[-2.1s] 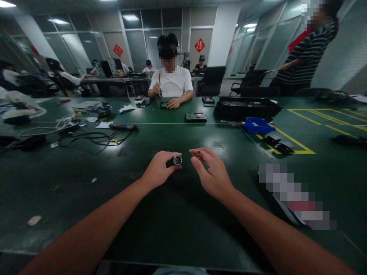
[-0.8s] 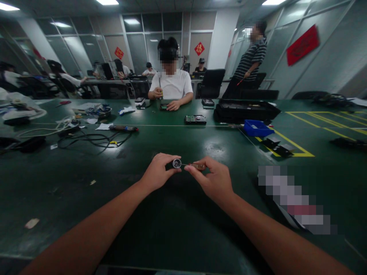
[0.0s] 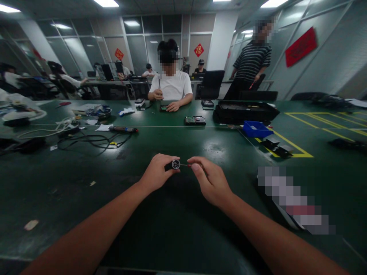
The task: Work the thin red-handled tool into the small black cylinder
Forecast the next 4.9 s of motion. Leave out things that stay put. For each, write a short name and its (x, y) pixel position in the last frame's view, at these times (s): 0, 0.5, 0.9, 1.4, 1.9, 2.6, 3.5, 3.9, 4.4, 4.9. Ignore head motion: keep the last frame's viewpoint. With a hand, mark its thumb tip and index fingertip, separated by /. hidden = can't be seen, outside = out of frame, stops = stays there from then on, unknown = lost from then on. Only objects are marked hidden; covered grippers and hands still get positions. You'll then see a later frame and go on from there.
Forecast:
thin red-handled screwdriver: (190, 165) (196, 160) (195, 160) (191, 166) (192, 165) (197, 160) (194, 166) (192, 166) (197, 160) (195, 161)
right hand: (194, 165)/(187, 162) (206, 151)/(199, 156) (201, 155)/(195, 156) (191, 163)/(201, 175) (192, 168)/(189, 165) (205, 151)/(202, 154) (190, 165)/(194, 167) (193, 165)/(190, 165) (206, 150)/(201, 155) (199, 157)/(196, 157)

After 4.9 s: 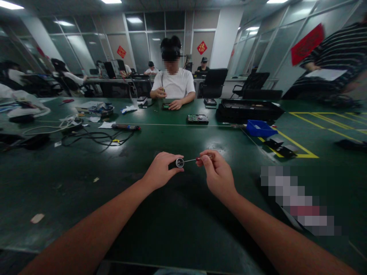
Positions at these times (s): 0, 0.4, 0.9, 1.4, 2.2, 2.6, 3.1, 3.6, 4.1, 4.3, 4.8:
thin red-handled screwdriver: (199, 159) (199, 163) (197, 158) (201, 157) (198, 161) (200, 161) (202, 158) hidden hidden hidden (197, 167)
small round metal insert: (180, 163) (180, 163) (179, 161) (180, 163) (183, 170) (184, 174) (184, 174) (185, 173) (185, 170) (186, 168) (186, 164)
left hand: (183, 169)/(184, 158) (182, 169)/(184, 158) (182, 167)/(183, 156) (182, 168)/(184, 157) (179, 171)/(187, 163) (180, 169)/(185, 160) (179, 162)/(180, 153) (179, 163)/(181, 154) (181, 165)/(182, 155) (181, 166)/(182, 156) (185, 170)/(187, 161)
right hand: (203, 155)/(200, 155) (195, 161)/(198, 162) (205, 153)/(201, 154) (211, 150)/(206, 152) (199, 158)/(197, 160) (200, 156)/(200, 158) (198, 159)/(195, 158) (181, 178)/(183, 172) (191, 177)/(187, 177) (192, 172)/(185, 174) (190, 165)/(183, 163)

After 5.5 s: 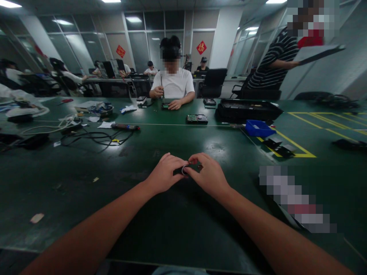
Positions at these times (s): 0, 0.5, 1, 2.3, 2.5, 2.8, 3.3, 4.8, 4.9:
small black cylinder with silver rim: (182, 170) (177, 162) stops
thin red-handled screwdriver: (198, 163) (199, 161) (196, 161) (194, 165) (196, 159) (201, 155) (201, 159) hidden hidden
small round metal insert: (181, 162) (179, 161) (178, 160) (179, 162) (178, 161) (181, 162) (179, 161) hidden (183, 178)
left hand: (186, 175)/(190, 166) (182, 167)/(183, 157) (180, 166)/(182, 155) (182, 167)/(183, 157) (181, 167)/(183, 156) (182, 166)/(183, 156) (180, 167)/(182, 156) (180, 164)/(180, 153) (180, 164)/(181, 154)
right hand: (187, 168)/(189, 164) (193, 161)/(190, 160) (200, 160)/(195, 156) (194, 165)/(190, 166) (200, 158)/(197, 154) (211, 147)/(205, 151) (208, 155)/(203, 155) (183, 176)/(186, 177) (182, 177)/(185, 178)

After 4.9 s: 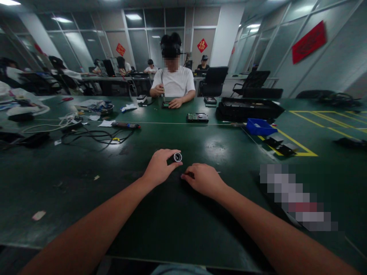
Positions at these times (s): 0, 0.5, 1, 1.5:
thin red-handled screwdriver: hidden (197, 167) (197, 163) (201, 159)
small round metal insert: (183, 176) (184, 163) stops
left hand: (180, 162)/(181, 152) (183, 167)/(186, 158) (186, 170)/(189, 161) (185, 167)/(187, 157)
right hand: (183, 176)/(185, 177) (188, 164)/(186, 164) (187, 165)/(187, 159) (195, 160)/(192, 155)

